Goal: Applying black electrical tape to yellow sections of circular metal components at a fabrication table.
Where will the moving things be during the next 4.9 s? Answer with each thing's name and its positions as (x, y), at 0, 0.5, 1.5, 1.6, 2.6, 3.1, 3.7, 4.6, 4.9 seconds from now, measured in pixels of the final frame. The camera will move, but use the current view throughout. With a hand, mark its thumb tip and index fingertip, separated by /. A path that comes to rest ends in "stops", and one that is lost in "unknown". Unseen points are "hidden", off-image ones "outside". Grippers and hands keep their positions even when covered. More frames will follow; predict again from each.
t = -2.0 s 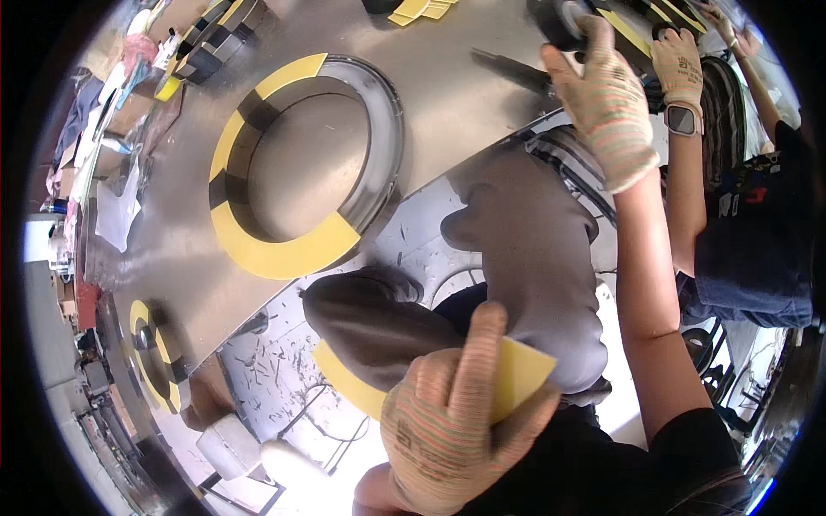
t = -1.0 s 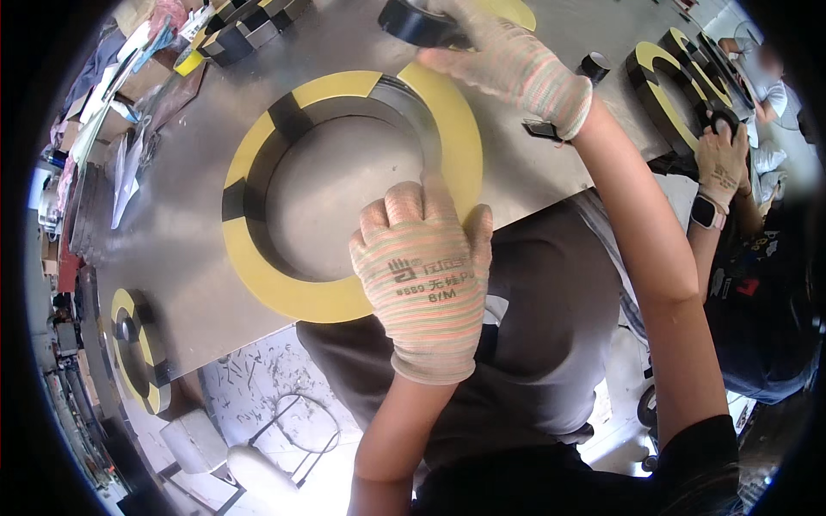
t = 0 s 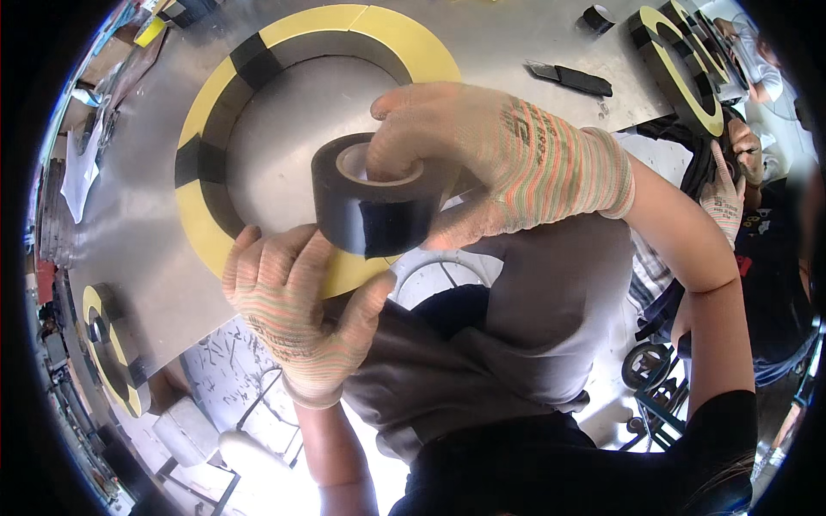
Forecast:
metal ring with yellow covering and black tape bands: (318, 148) (319, 155) (327, 153) (327, 153) (327, 153) (327, 153) (347, 148) (345, 141) (354, 145)
curved yellow strip: (441, 80) (441, 80) (441, 80) (441, 80) (441, 80) (441, 80) (441, 80) (460, 78) (469, 76)
black electrical tape roll: (379, 191) (371, 203) (503, 375) (507, 376) (490, 350) (463, 373) (423, 324) (422, 281) (422, 281)
left hand: (397, 278)/(335, 232) (394, 287)/(339, 248) (455, 429)/(258, 347) (474, 510)/(286, 378) (520, 427)/(456, 320) (447, 371)/(410, 352) (378, 230)/(291, 203) (413, 324)/(346, 266) (403, 248)/(362, 237)
right hand: (432, 242)/(371, 160) (429, 255)/(376, 178) (499, 416)/(491, 356) (497, 419)/(497, 360) (463, 391)/(477, 357) (459, 424)/(450, 385) (430, 379)/(425, 325) (414, 263)/(385, 219) (437, 277)/(389, 208)

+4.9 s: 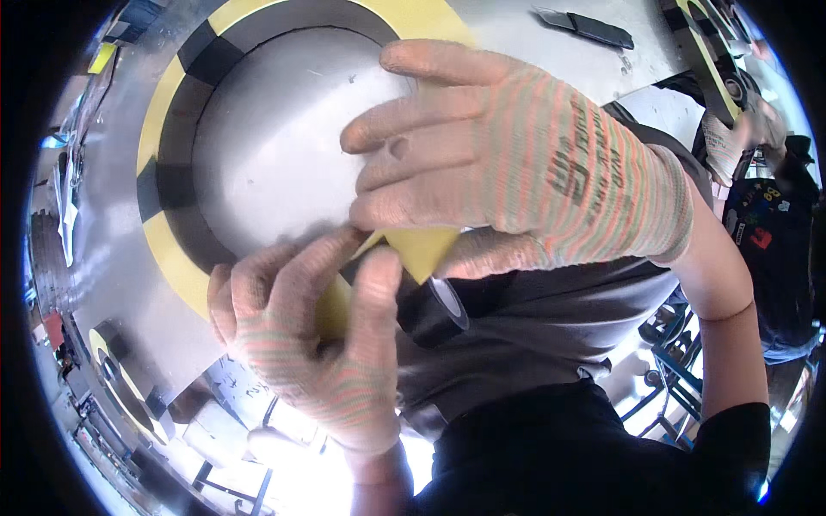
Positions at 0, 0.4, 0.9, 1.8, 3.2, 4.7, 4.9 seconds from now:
metal ring with yellow covering and black tape bands: (310, 148) (297, 166) (291, 167) (323, 257) (329, 288) (334, 263) (332, 262)
curved yellow strip: (445, 36) (430, 107) (430, 107) (487, 183) (497, 221) (504, 216) (505, 211)
black electrical tape roll: (435, 311) (415, 297) (390, 254) (428, 293) (437, 325) (376, 276) (371, 276)
left hand: (392, 257)/(343, 251) (336, 225)/(320, 242) (252, 416)/(243, 354) (326, 358)/(323, 300) (342, 392)/(329, 296) (327, 377)/(304, 295) (327, 379)/(304, 295)
right hand: (436, 289)/(365, 219) (440, 354)/(432, 276) (380, 279)/(372, 254) (409, 304)/(397, 280) (428, 352)/(409, 311) (467, 306)/(430, 276) (587, 360)/(491, 320)

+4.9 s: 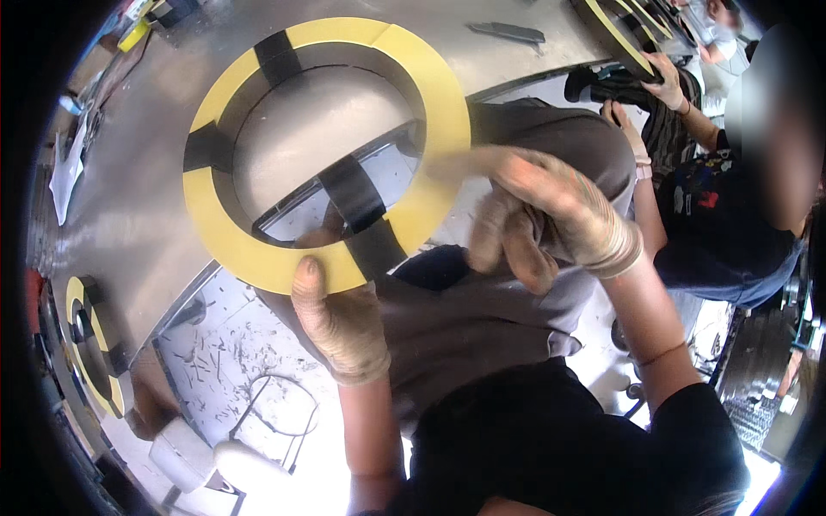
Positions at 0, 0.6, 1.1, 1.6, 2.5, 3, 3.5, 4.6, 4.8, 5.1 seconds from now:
metal ring with yellow covering and black tape bands: (327, 155) (317, 128) (306, 131) (311, 130) (313, 130) (313, 130) (313, 130) (268, 105) (293, 120) (298, 128)
curved yellow strip: (448, 119) (417, 109) (409, 110) (421, 96) (416, 92) (416, 92) (416, 92) (217, 206) (209, 218) (208, 224)
black electrical tape roll: (351, 192) (384, 244) (353, 259) (371, 240) (404, 278) (429, 252) (558, 154) (296, 49) (336, 116) (348, 139)
black utility knife: (507, 31) (507, 31) (507, 31) (533, 60) (470, 215) (471, 4) stops
left hand: (302, 264)/(293, 217) (279, 216)/(301, 180) (371, 235)/(340, 206) (377, 234)/(370, 219) (408, 299)/(414, 280) (433, 265)/(439, 239) (534, 139)/(461, 69) (347, 164)/(307, 118) (352, 228)/(311, 181) (349, 241)/(310, 195)
right hand: (515, 179)/(447, 215) (389, 274)/(399, 280) (460, 165)/(446, 160) (526, 84)/(515, 79) (473, 193)/(461, 203) (543, 170)/(532, 156) (549, 175)/(547, 145) (341, 79)/(304, 38) (381, 163)/(349, 101) (397, 198)/(352, 129)

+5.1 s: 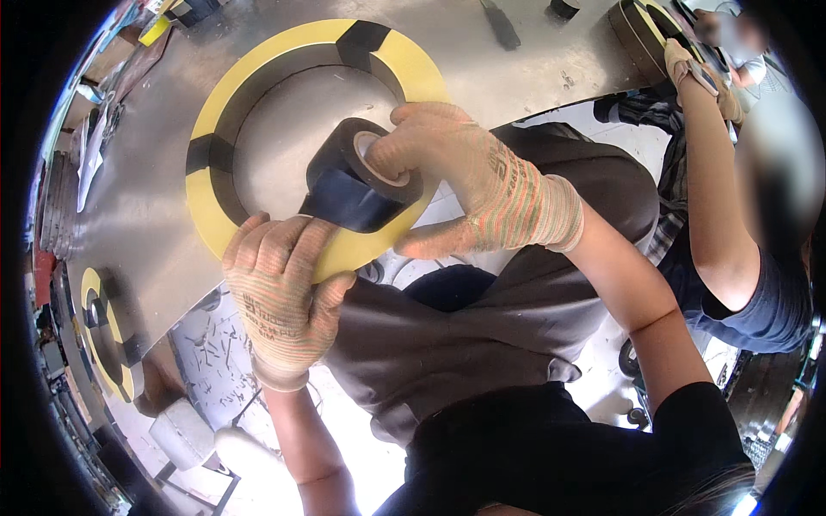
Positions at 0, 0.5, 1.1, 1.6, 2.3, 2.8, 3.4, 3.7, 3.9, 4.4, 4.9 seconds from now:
metal ring with yellow covering and black tape bands: (316, 152) (318, 151) (318, 151) (330, 143) (337, 139) (332, 141) (324, 155) (332, 208) (329, 207) (333, 203) (327, 215)
curved yellow strip: (222, 245) (250, 264) (250, 264) (234, 241) (236, 228) (230, 236) (245, 254) (265, 319) (265, 316) (258, 300) (256, 312)
black electrical tape roll: (366, 174) (375, 178) (443, 378) (402, 312) (403, 303) (407, 286) (388, 269) (371, 248) (355, 249) (358, 252) (411, 317)
left hand: (362, 275)/(326, 224) (356, 335)/(237, 202) (436, 374)/(417, 357) (363, 240)/(355, 235) (405, 273)/(348, 222) (419, 271)/(353, 216) (285, 253)/(304, 218) (316, 323)/(334, 270) (311, 328)/(330, 277) (324, 329)/(336, 270) (323, 325)/(324, 270)
right hand: (413, 237)/(370, 166) (415, 264)/(381, 178) (457, 396)/(447, 360) (413, 366)/(409, 311) (417, 357)/(397, 332) (388, 300)/(383, 281) (394, 289)/(386, 272) (395, 285)/(380, 243) (387, 279)/(361, 237) (364, 237)/(343, 270) (398, 334)/(391, 312)

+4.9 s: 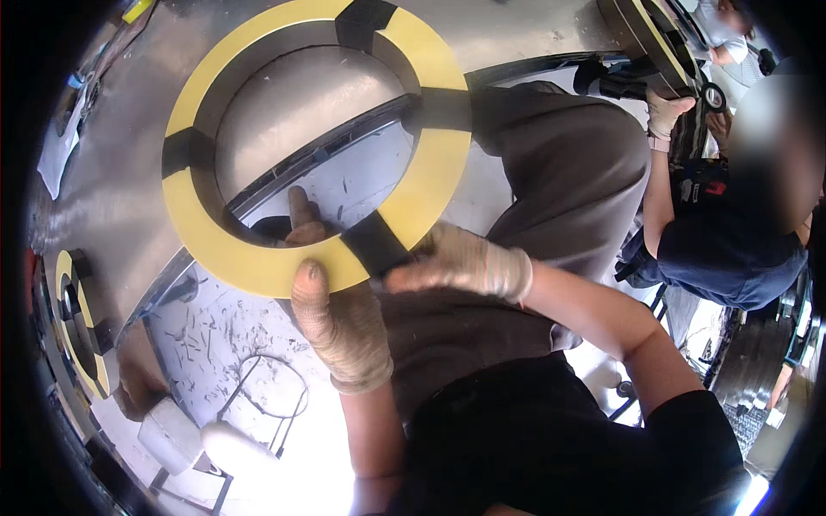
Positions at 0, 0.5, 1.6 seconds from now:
black electrical tape roll: (407, 267) (341, 186) (349, 187)
right hand: (394, 282)/(383, 265) (498, 221)/(446, 227) (472, 214)/(438, 228)

